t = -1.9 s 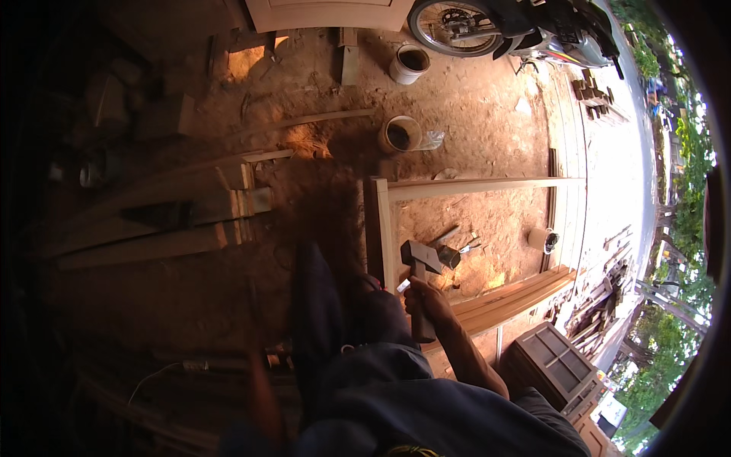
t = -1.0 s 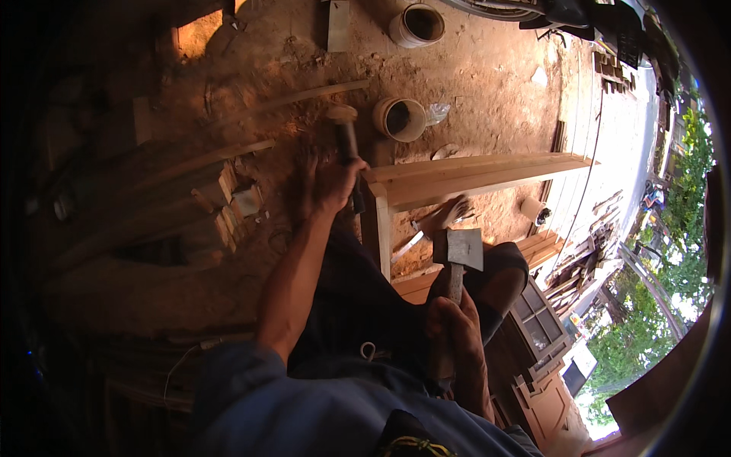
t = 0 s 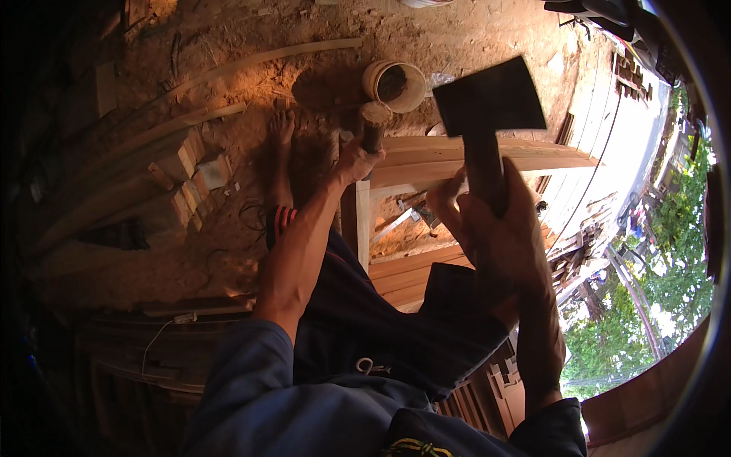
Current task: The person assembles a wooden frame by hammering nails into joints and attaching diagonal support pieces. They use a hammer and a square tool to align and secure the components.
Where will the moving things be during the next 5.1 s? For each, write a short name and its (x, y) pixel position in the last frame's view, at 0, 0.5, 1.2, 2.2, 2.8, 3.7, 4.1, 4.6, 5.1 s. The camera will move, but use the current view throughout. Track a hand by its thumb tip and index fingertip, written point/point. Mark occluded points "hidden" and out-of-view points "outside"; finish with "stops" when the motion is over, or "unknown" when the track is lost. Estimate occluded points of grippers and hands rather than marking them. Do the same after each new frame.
hatchet with wooden handle: (484, 154) (436, 120) (503, 50) (425, 150) (443, 136) (389, 142) (429, 67) (415, 203) (386, 326)
chisel with wooden handle: (371, 139) (373, 139) (371, 145) (349, 142) (366, 146) (371, 151) (370, 151) (349, 153) (298, 122)
left hand: (386, 153)/(375, 149) (386, 153)/(375, 148) (384, 161)/(376, 157) (373, 155)/(367, 152) (377, 160)/(366, 155) (379, 158)/(374, 153) (378, 166)/(372, 162) (364, 163)/(353, 160) (324, 116)/(303, 112)
right hand: (461, 194)/(482, 168) (437, 136)/(442, 119) (476, 52)/(483, 57) (421, 172)/(434, 150) (431, 160)/(453, 144) (392, 165)/(399, 145) (396, 95)/(411, 97) (396, 220)/(407, 218) (365, 339)/(368, 333)

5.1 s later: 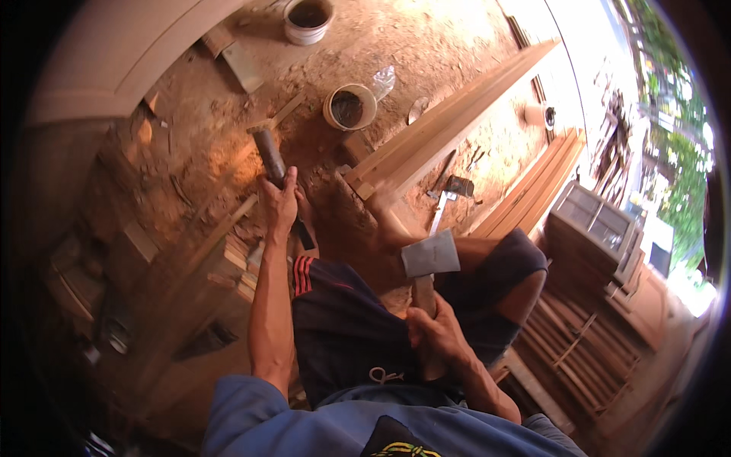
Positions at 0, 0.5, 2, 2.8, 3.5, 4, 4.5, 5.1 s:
hatchet with wooden handle: (424, 291) (425, 309) (412, 281) (403, 287) (408, 282) (417, 337) (421, 344) (410, 294)
chisel with wooden handle: (280, 183) (391, 204) (398, 231) (391, 239) (397, 233) (399, 243) (392, 238) (392, 239)
left hand: (292, 168)/(280, 175) (398, 215)/(395, 197) (395, 231)/(405, 224) (389, 237)/(399, 232) (394, 236)/(404, 231) (398, 240)/(402, 238) (391, 236)/(396, 236) (393, 234)/(397, 235)
right hand: (409, 310)/(413, 305) (412, 317)/(414, 317) (396, 280)/(404, 281) (387, 288)/(393, 291) (399, 283)/(404, 283) (408, 333)/(407, 334) (413, 338)/(410, 336) (407, 292)/(402, 293)

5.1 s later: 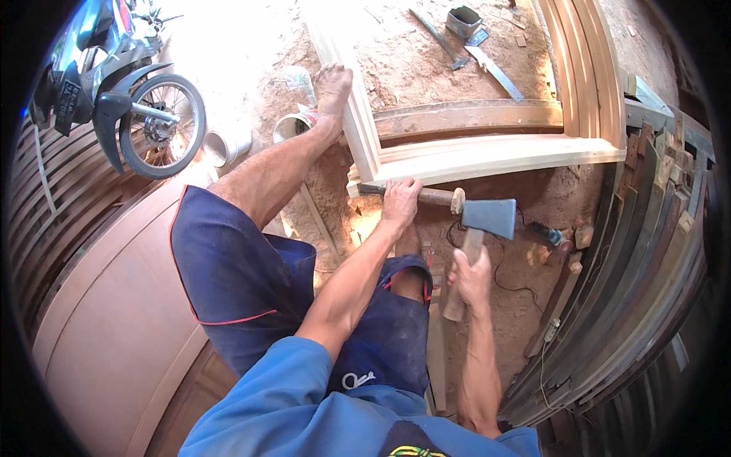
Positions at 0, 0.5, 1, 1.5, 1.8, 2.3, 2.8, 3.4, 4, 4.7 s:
hatchet with wooden handle: (473, 244) (478, 234) (604, 285) (623, 292) (476, 247) (413, 246) (518, 282) (570, 302) (508, 273) (392, 279)
chisel with wooden handle: (416, 194) (415, 192) (409, 191) (403, 192) (394, 199) (353, 200) (408, 203) (405, 202) (400, 203) (316, 227)
left hand: (411, 190)/(418, 184) (408, 194)/(414, 187) (403, 193)/(409, 186) (398, 194)/(405, 187) (392, 203)/(402, 196) (358, 201)/(363, 191) (409, 209)/(417, 198) (405, 207)/(414, 197) (399, 210)/(406, 197) (325, 231)/(331, 222)
right hand: (458, 250)/(463, 250) (503, 222)/(500, 228) (619, 261)/(604, 260) (616, 266)/(609, 263) (458, 259)/(461, 259) (402, 259)/(408, 259) (499, 287)/(502, 288) (551, 284)/(540, 285) (502, 245)/(497, 251) (384, 293)/(392, 288)

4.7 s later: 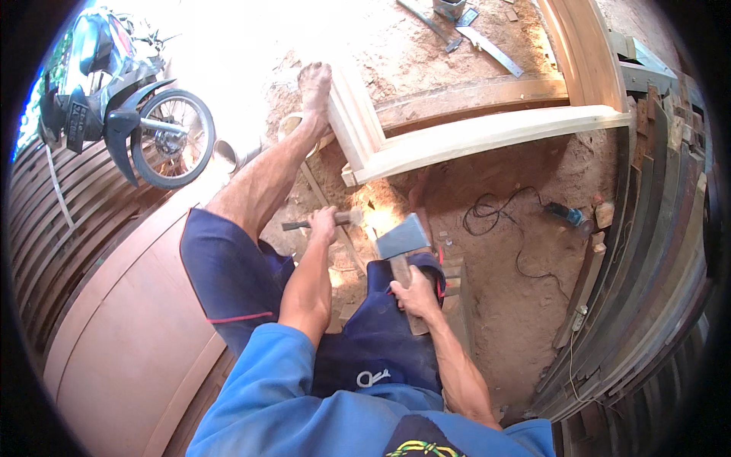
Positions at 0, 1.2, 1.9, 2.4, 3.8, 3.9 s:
hatchet with wooden handle: (401, 265) (560, 308) (681, 300) (699, 252) (702, 259) (702, 259)
chisel with wooden handle: (326, 221) (548, 332) (663, 316) hidden (693, 274) (693, 274)
left hand: (335, 224)/(340, 214) (538, 324)/(558, 318) (492, 221)/(483, 207) (583, 215)/(573, 202) (491, 276)/(484, 271) (483, 276)/(476, 271)
right hand: (394, 281)/(403, 276) (548, 314)/(540, 306) (668, 300)/(674, 301) (689, 261)/(693, 256) (626, 255)/(627, 247) (629, 239)/(632, 229)

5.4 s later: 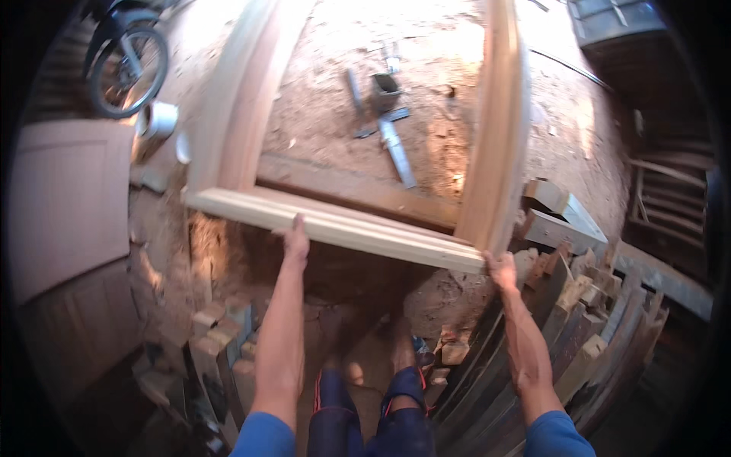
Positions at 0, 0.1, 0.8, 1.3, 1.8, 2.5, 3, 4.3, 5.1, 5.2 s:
rectangular wooden frame: (340, 232) (338, 233) (341, 230) (322, 219) (241, 203) (251, 204) (270, 212) (280, 217) stops
long thin wooden strip: (184, 237) (184, 237) (184, 237) (184, 237) (184, 237) (188, 266) (164, 254) (223, 255) (159, 359) (156, 380)
left hand: (298, 214)/(276, 231) (300, 214)/(277, 232) (319, 217)/(290, 235) (335, 216)/(308, 236) (265, 261)/(267, 256) (197, 266)/(193, 261) (177, 278)/(171, 275) (235, 276)/(217, 257) (177, 356)/(164, 346) (175, 371)/(163, 363)
right hand: (480, 254)/(494, 259) (487, 252)/(501, 260) (496, 251)/(502, 247) (424, 211)/(445, 193) (212, 174)/(222, 147) (216, 164)/(226, 137) (240, 174)/(245, 152) (343, 98)/(331, 114) (284, 129)/(285, 132) (238, 259)/(243, 252)

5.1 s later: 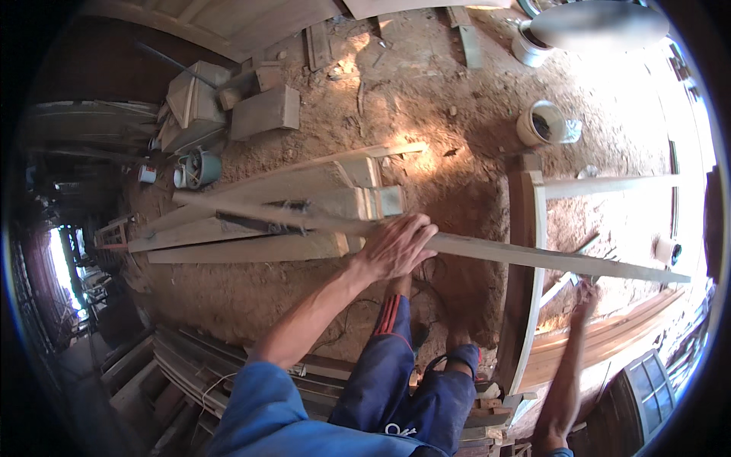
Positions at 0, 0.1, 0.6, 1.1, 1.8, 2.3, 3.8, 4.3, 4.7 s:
long thin wooden strip: (423, 240) (369, 232) (331, 169) (307, 188) (360, 136) (516, 214) (489, 196) (484, 195) (483, 194)
hand saw with dark blade: (265, 222) (265, 222) (265, 222) (269, 218) (301, 208) (556, 391) (570, 221) (564, 200) (562, 192)
left hand: (432, 256)/(431, 230) (396, 250)/(392, 224) (304, 222)/(296, 206) (307, 226)/(302, 209) (307, 217)/(298, 196) (476, 221)/(475, 201) (507, 204)/(508, 188) (496, 193)/(481, 199) (496, 193)/(483, 200)
right hand: (599, 287)/(594, 278) (512, 258)/(510, 252) (316, 239)/(315, 223) (313, 245)/(303, 232) (339, 270)/(335, 256) (533, 409)/(539, 407) (571, 319)/(572, 319) (583, 291)/(593, 283) (593, 286)/(592, 280)

